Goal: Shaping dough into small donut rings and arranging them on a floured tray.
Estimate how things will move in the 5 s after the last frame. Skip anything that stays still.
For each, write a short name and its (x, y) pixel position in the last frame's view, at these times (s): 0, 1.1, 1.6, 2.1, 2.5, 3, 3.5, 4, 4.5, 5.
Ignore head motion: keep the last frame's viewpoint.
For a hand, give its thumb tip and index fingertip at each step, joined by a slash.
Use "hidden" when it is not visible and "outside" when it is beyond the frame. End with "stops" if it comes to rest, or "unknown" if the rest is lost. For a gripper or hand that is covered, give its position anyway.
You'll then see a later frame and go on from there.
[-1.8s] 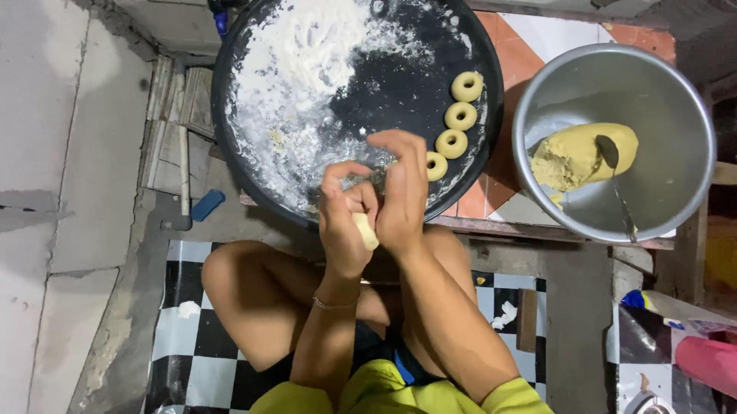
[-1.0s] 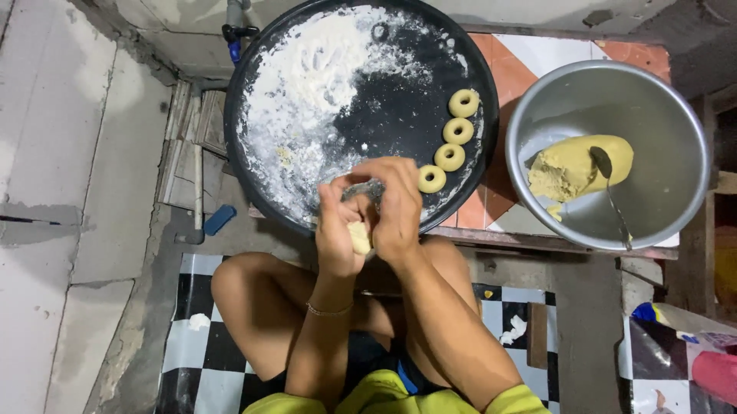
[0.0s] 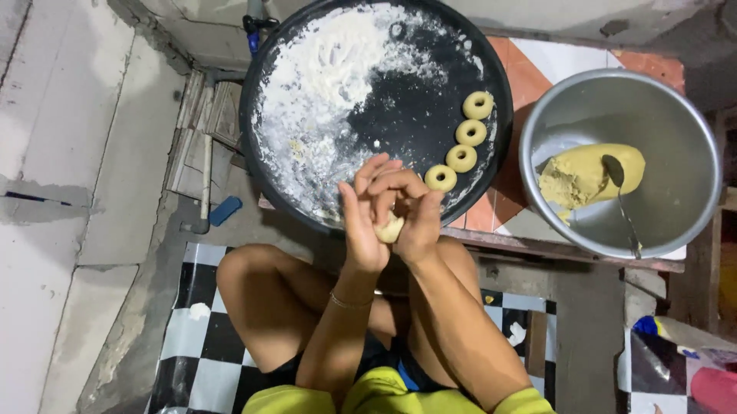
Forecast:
small piece of pale yellow dough: (389, 228) (373, 236) (374, 238) (384, 237) (377, 241) (371, 231) (369, 234) (387, 252) (354, 247) (372, 241)
left hand: (335, 186)/(383, 154) (294, 217)/(351, 171) (353, 200)/(380, 204) (366, 207)/(393, 201) (316, 203)/(370, 179) (336, 205)/(380, 209) (315, 225)/(366, 182) (313, 206)/(369, 172) (292, 225)/(351, 200) (328, 224)/(360, 213)
right hand: (378, 190)/(368, 194) (404, 241)/(352, 213) (398, 193)/(371, 175) (405, 180)/(387, 161) (415, 220)/(369, 221) (342, 199)/(351, 192) (386, 212)/(355, 163) (456, 244)/(368, 249) (340, 213)/(341, 183) (367, 211)/(341, 201)

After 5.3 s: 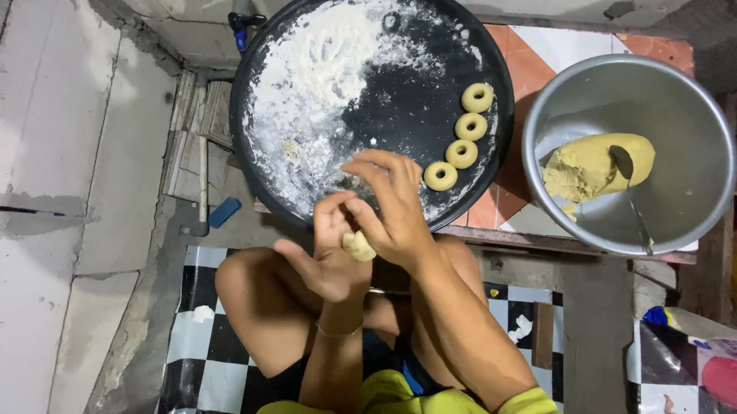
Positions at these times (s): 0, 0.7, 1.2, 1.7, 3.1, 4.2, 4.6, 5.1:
small piece of pale yellow dough: (359, 245) (371, 241) (379, 247) (382, 241) hidden hidden (374, 228) (395, 225)
left hand: (271, 246)/(345, 191) (316, 217)/(371, 176) (299, 211)/(344, 172) (370, 212)/(396, 186) (290, 213)/(338, 179) (379, 203)/(391, 194) (371, 208)/(363, 166) (388, 214)/(400, 190)
right hand: (349, 200)/(343, 166) (382, 181)/(362, 161) (443, 216)/(363, 236) (390, 170)/(378, 145) (362, 233)/(349, 244) (395, 175)/(377, 148) (406, 230)/(356, 187) (469, 216)/(416, 160)

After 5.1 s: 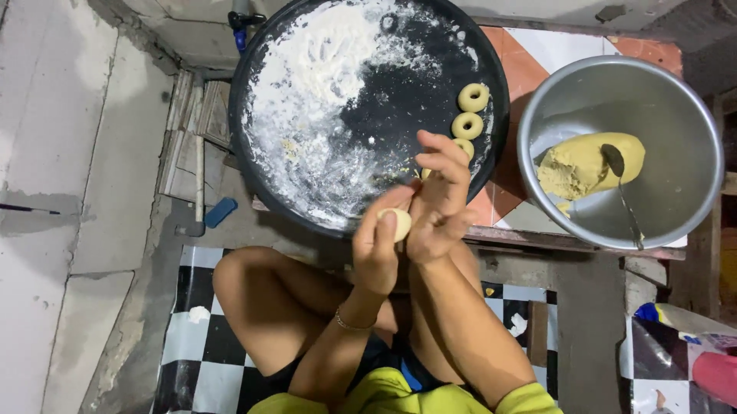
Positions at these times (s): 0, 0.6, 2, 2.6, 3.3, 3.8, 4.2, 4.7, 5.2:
small piece of pale yellow dough: (395, 223) (342, 192) (364, 200) (353, 194) (360, 195) (364, 192) (364, 196) (363, 200) (359, 194)
left hand: (388, 212)/(400, 188) (320, 169)/(316, 148) (381, 216)/(382, 182) (352, 188)/(372, 188) (364, 194)/(368, 164) (363, 190)/(372, 167) (359, 199)/(373, 175) (366, 193)/(365, 174) (362, 196)/(357, 172)
right hand: (470, 214)/(417, 158) (368, 176)/(343, 184) (376, 172)/(359, 140) (363, 177)/(356, 143) (372, 169)/(362, 143) (377, 165)/(364, 138) (373, 177)/(364, 133) (364, 173)/(354, 154) (362, 176)/(364, 143)

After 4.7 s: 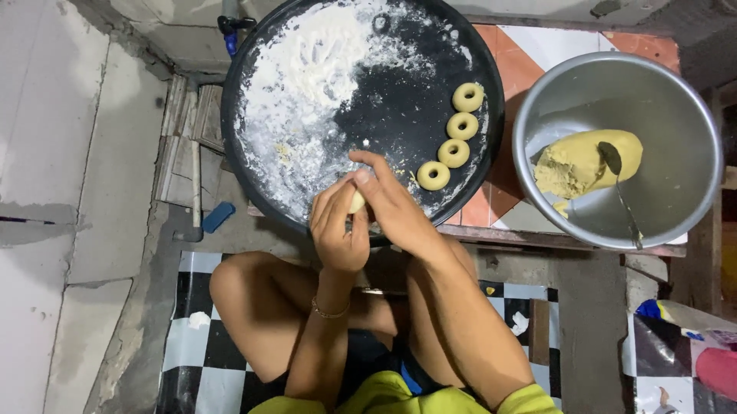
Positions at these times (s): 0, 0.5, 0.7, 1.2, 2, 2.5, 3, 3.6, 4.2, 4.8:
small piece of pale yellow dough: (357, 201) (353, 196) (356, 194) (343, 186) (347, 183) (339, 194) (358, 202) (359, 202) (360, 200) (367, 201)
left hand: (360, 195)/(358, 176) (356, 198)/(350, 174) (364, 201)/(353, 170) (344, 196)/(329, 166) (341, 193)/(341, 168) (319, 187)/(329, 171) (342, 190)/(360, 179) (348, 196)/(366, 203) (369, 207)/(375, 220) (354, 190)/(366, 206)
right hand: (357, 174)/(347, 156) (355, 177)/(357, 146) (364, 175)/(362, 143) (360, 177)/(344, 163) (343, 199)/(350, 168) (343, 215)/(339, 190) (348, 199)/(367, 217) (362, 179)/(375, 220) (369, 176)/(377, 225) (419, 154)/(368, 184)

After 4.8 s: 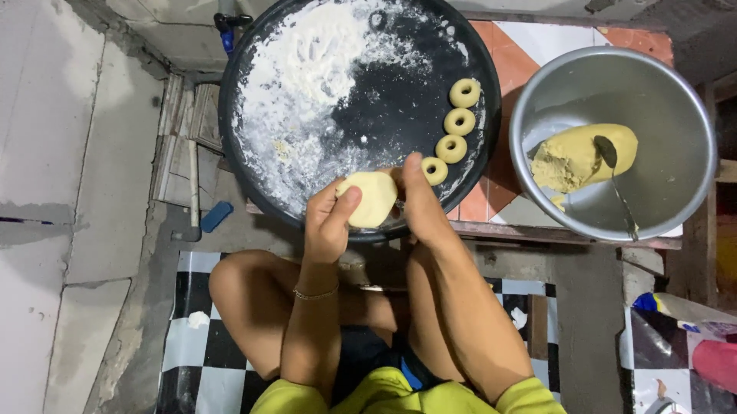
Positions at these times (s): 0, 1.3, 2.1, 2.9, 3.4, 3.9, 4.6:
small piece of pale yellow dough: (367, 198) (370, 185) (377, 207) (374, 215) (368, 197) (380, 176) (370, 173)
left hand: (354, 187)/(366, 203) (345, 184)/(363, 196) (373, 199)/(387, 194) (357, 195)/(383, 204) (372, 181)/(375, 198) (367, 165)/(378, 164) (363, 165)/(363, 160)
right hand: (419, 151)/(367, 182) (378, 166)/(381, 197) (379, 162)/(378, 181) (366, 173)/(374, 199) (363, 146)/(381, 175) (387, 125)/(392, 169) (371, 132)/(381, 161)

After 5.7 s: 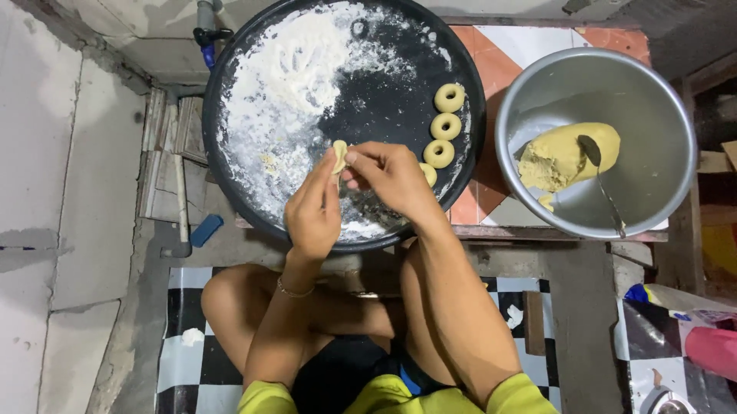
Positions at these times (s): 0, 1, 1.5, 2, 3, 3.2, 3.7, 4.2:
small piece of pale yellow dough: (339, 158) (335, 179) (334, 172) (339, 190) (350, 203) (352, 204) (345, 186) (341, 171)
left hand: (330, 181)/(330, 154) (317, 180)/(338, 164) (332, 178)/(328, 158) (342, 179)/(354, 194) (364, 207)/(365, 213) (364, 200)/(367, 218) (354, 191)/(351, 172) (332, 182)/(338, 152)
right hand: (350, 158)/(343, 154) (339, 178)/(341, 177) (344, 169)/(340, 157) (341, 156)/(349, 183) (344, 151)/(356, 182) (342, 158)/(349, 175) (350, 144)/(355, 167) (347, 175)/(348, 156)

